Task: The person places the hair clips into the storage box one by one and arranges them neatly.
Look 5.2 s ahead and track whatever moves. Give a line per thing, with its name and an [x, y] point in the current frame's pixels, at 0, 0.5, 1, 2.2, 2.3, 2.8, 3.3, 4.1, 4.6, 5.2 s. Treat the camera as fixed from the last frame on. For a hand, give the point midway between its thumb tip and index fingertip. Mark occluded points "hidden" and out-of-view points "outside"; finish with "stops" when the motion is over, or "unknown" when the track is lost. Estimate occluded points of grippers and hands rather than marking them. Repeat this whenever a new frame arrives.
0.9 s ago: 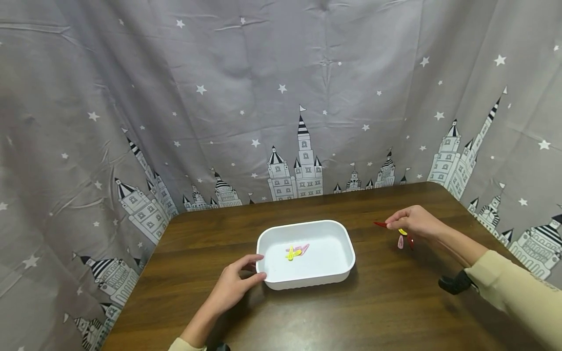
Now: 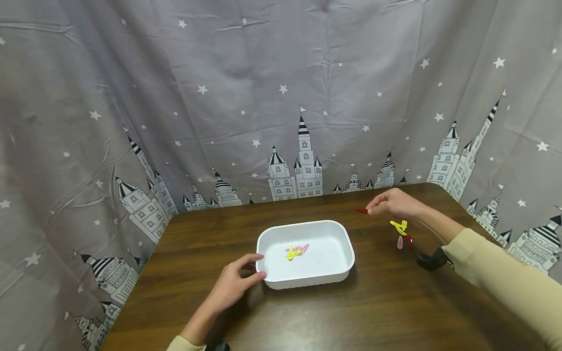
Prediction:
red hair clip: [363, 211] [350, 204] [337, 202] [303, 216] [300, 217] [291, 226] [287, 236] [298, 259] stops
right hand: [357, 211] [345, 205] [331, 203] [298, 215] [296, 216] [286, 224] [282, 234] [281, 239] [295, 230] [318, 221]

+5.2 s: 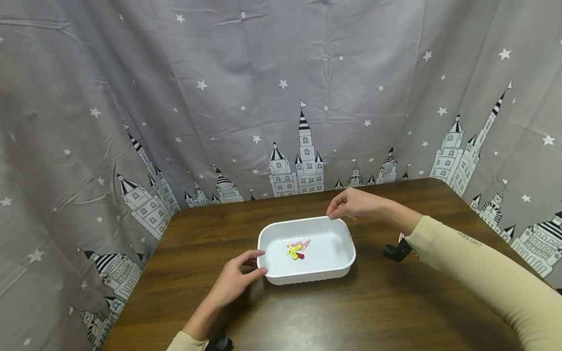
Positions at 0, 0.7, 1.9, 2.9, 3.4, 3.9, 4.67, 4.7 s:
right hand: [318, 218] [350, 215] [389, 219] [403, 226] [402, 229] [399, 231] [399, 236] [399, 236]

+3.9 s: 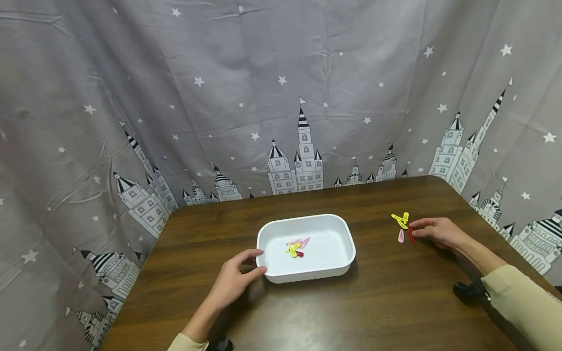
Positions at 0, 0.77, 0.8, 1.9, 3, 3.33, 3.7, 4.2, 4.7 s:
red hair clip: [411, 236] [411, 237] [411, 237] [412, 236] [410, 235] [409, 235] [407, 228] [402, 220] [391, 212]
right hand: [399, 229] [398, 234] [399, 234] [400, 236] [401, 234] [401, 234] [398, 229] [392, 219] [383, 212]

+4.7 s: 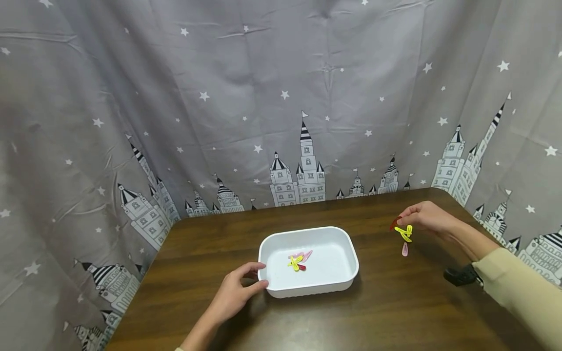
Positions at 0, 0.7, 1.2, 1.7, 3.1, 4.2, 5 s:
red hair clip: [394, 223] [379, 210] [369, 205] [357, 202] [326, 214] [308, 235] [306, 256]
right hand: [386, 223] [372, 210] [361, 203] [350, 201] [319, 212] [299, 232] [296, 251]

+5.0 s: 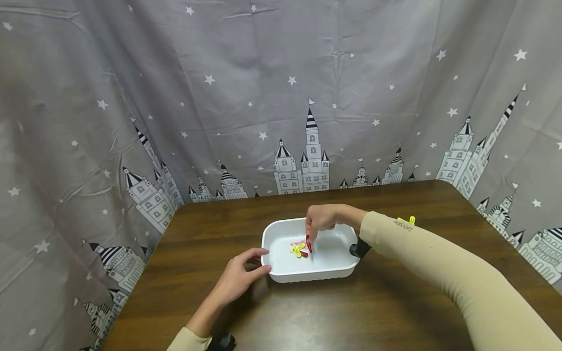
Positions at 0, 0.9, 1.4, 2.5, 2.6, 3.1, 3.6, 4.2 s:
right hand: [299, 239] [307, 226] [325, 214] [368, 209] [372, 209] [386, 215] [395, 223] [400, 228]

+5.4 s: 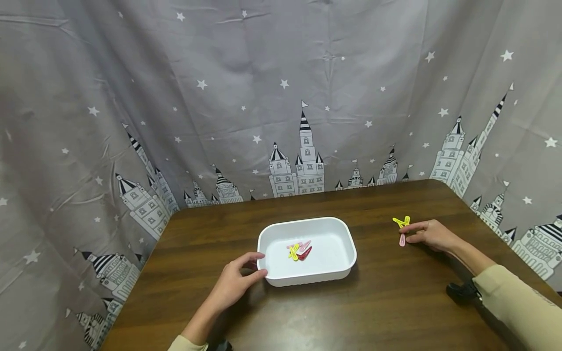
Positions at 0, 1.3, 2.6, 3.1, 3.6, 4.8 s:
pink hair clip: [402, 240] [397, 238] [399, 236] [396, 231] [387, 221] [362, 207]
right hand: [392, 236] [390, 237] [394, 238] [389, 231] [381, 221] [355, 206]

